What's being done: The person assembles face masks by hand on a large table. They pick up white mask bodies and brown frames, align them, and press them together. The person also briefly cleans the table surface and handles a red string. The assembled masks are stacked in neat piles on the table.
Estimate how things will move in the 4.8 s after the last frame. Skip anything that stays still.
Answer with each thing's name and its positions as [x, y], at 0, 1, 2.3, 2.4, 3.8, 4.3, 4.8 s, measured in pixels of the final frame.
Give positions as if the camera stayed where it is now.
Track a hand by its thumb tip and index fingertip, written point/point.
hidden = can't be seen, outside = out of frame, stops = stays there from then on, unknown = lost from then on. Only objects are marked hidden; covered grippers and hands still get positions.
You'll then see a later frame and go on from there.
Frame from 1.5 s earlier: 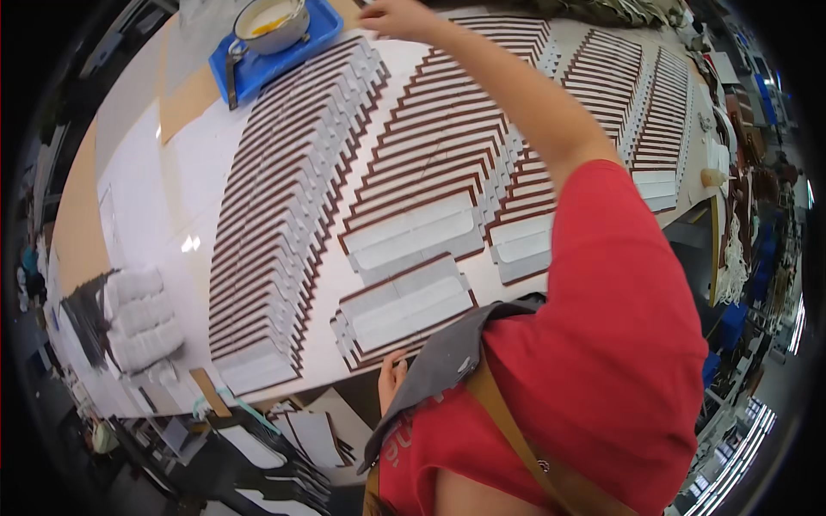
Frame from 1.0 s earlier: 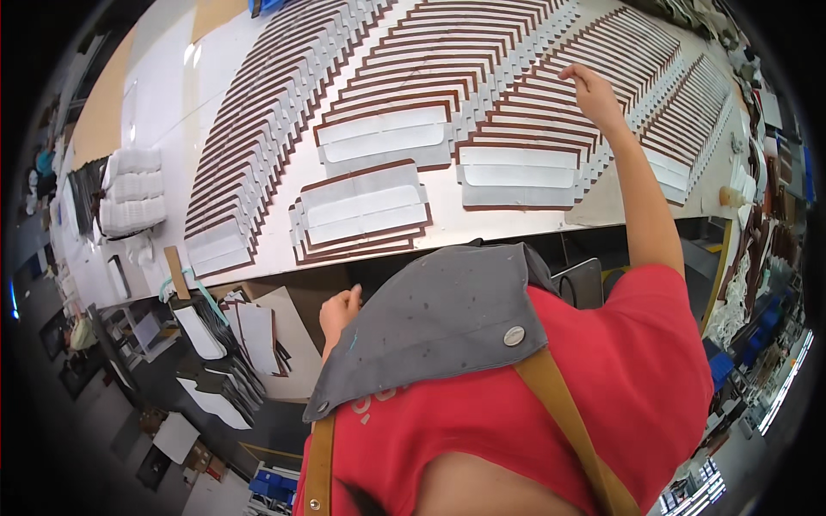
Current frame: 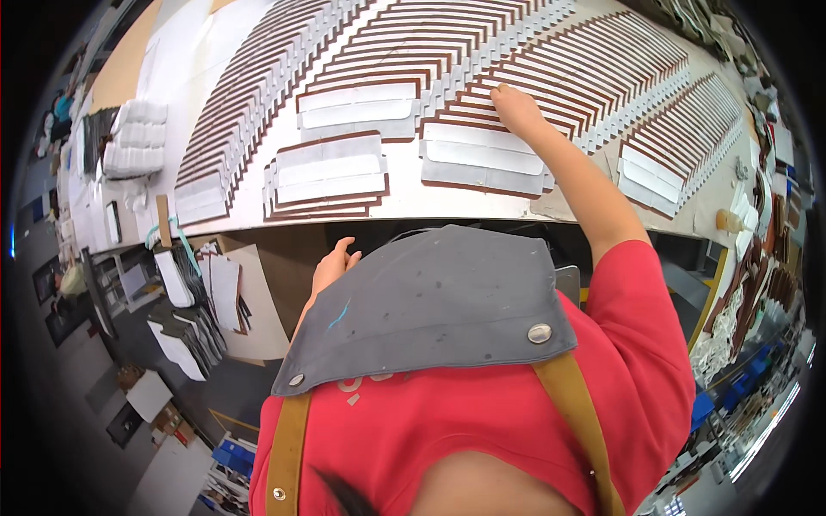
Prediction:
left hand: [359, 254]/[351, 240] [392, 217]/[388, 205] [384, 248]/[378, 240] [392, 242]/[387, 235] [385, 131]/[383, 130] [442, 187]/[444, 174] [350, 229]/[340, 216]
right hand: [500, 102]/[500, 100] [480, 179]/[484, 176] [580, 158]/[585, 155] [580, 156]/[586, 153] [430, 122]/[433, 119] [403, 129]/[404, 122] [326, 237]/[320, 248]

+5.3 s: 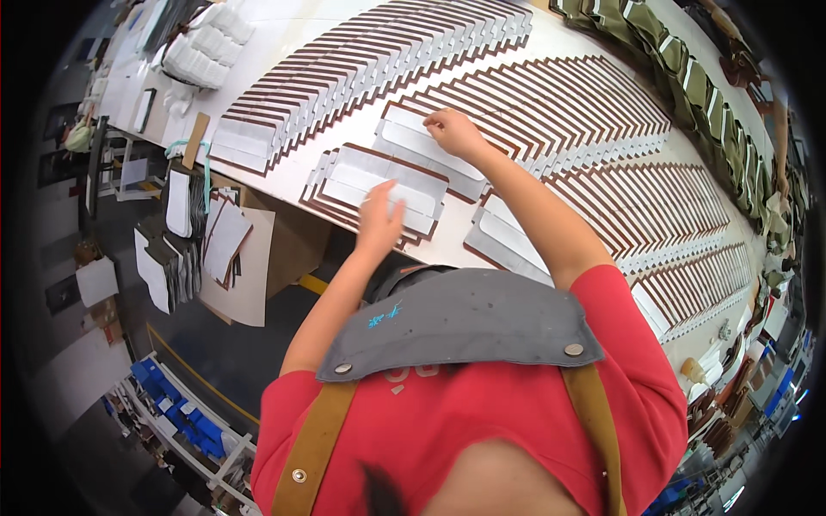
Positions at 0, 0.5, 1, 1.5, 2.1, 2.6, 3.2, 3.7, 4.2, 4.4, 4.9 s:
batch of white brown-edged panels: [436, 146] [436, 146] [436, 146] [436, 146] [436, 146] [436, 146] [436, 146] [505, 132] [517, 96] [433, 102] [422, 178]
left hand: [399, 204]/[392, 184] [439, 167]/[431, 136] [410, 149]/[405, 132] [340, 299]/[344, 290] [287, 237]/[314, 193] [469, 149]/[435, 132] unknown
right hand: [429, 128]/[426, 127] [418, 111]/[420, 109] [441, 124]/[446, 121] [333, 292]/[321, 311] [507, 190]/[506, 190] [547, 103]/[552, 99] [538, 68]/[518, 77] [483, 103]/[482, 120] [509, 41]/[474, 57] [469, 111]/[424, 106] [576, 188]/[567, 183]

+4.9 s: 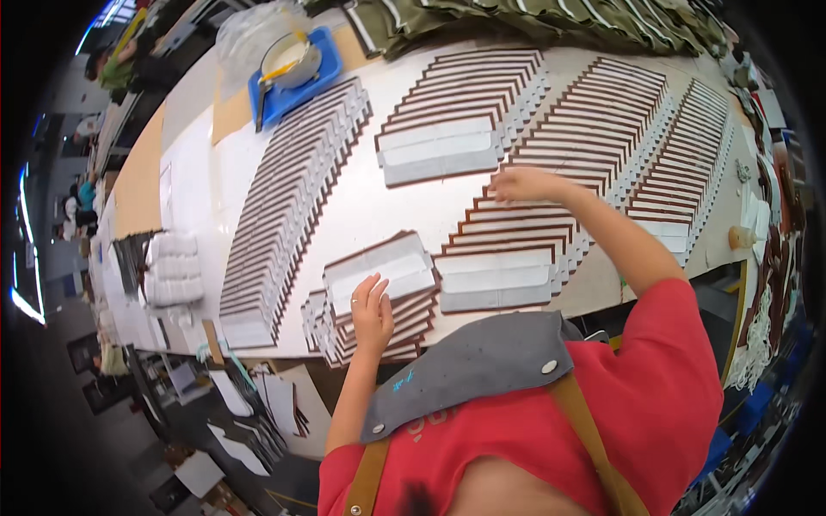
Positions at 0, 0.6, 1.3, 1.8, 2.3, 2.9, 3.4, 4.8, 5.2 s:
batch of white brown-edged panels: [458, 119] [451, 126] [445, 126] [458, 181] [253, 289] [360, 273] stops
left hand: [387, 297]/[389, 281] [479, 142]/[459, 129] [454, 99]/[480, 99] [446, 193]/[422, 150] [249, 407]/[208, 328] [436, 349]/[430, 335] [446, 351]/[435, 335] [418, 178]/[392, 163] [415, 178]/[394, 161]
right hand: [498, 195]/[491, 194] [481, 58]/[477, 53] [457, 96]/[458, 104] [450, 167]/[430, 177] [255, 388]/[227, 323] [497, 242]/[497, 245] [449, 294]/[451, 285] [434, 130]/[427, 110] [424, 107]/[407, 96]

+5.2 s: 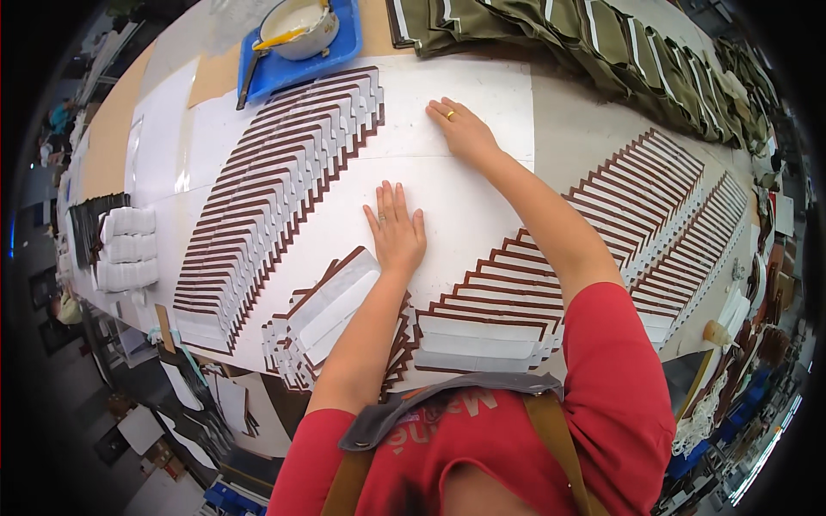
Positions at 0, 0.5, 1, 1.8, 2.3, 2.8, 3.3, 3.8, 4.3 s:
right hand: [448, 126]/[431, 106] [440, 106]/[438, 105] [492, 118]/[491, 116] [408, 146]/[405, 120] [398, 159]/[392, 135] [450, 159]/[450, 130] [474, 134]/[482, 109] [497, 108]/[505, 88] [505, 94]/[512, 76]

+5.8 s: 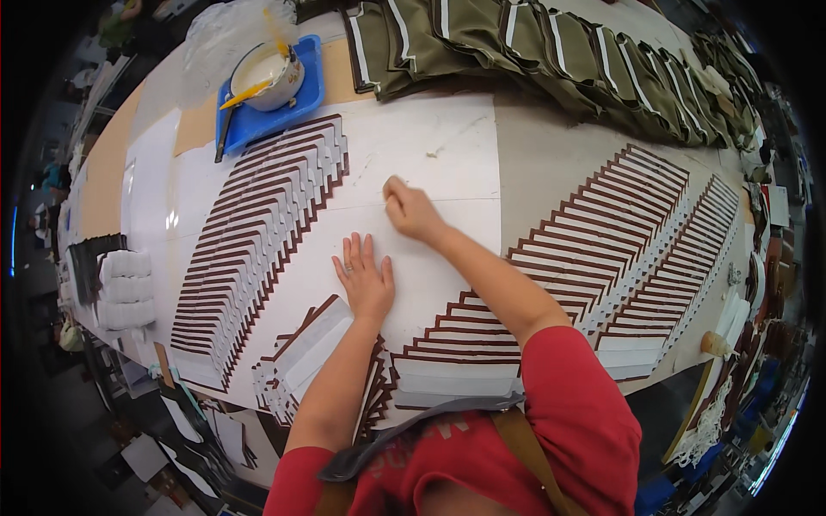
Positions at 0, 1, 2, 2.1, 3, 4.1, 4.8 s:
stretchy scrap of dried glue: [432, 154] [432, 154] [432, 135] hidden hidden hidden hidden
right hand: [394, 198]/[393, 196] [474, 131]/[485, 113] [444, 144]/[431, 127] [446, 145]/[435, 127] [442, 104]/[445, 102] [414, 118]/[417, 115] [337, 183]/[343, 188]

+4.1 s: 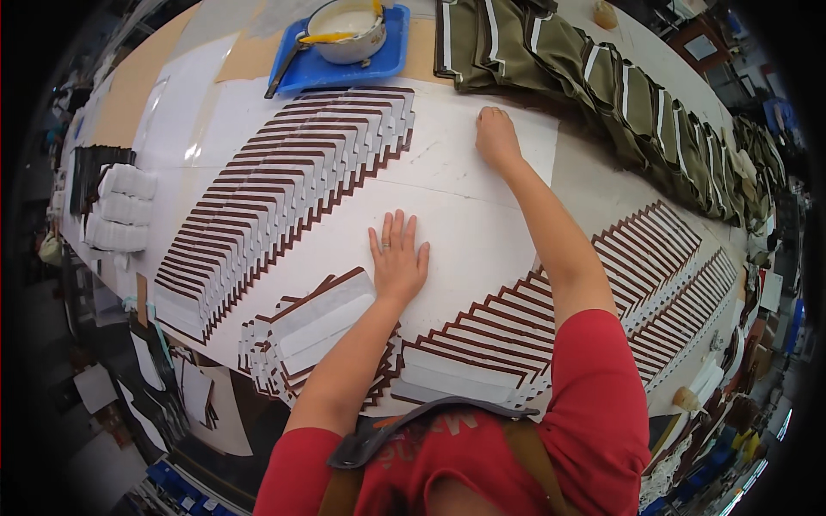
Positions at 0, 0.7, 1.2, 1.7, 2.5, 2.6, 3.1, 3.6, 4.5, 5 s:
stretchy scrap of dried glue: hidden hidden hidden hidden [605, 169] [656, 205] hidden hidden hidden hidden
right hand: [480, 115]/[482, 114] [402, 152]/[406, 159] [438, 101]/[442, 96] [439, 86]/[443, 87] [613, 164]/[615, 171] [666, 209]/[667, 216] [575, 145]/[574, 145] [433, 156]/[428, 149] [500, 129]/[495, 123] [493, 134]/[490, 125]

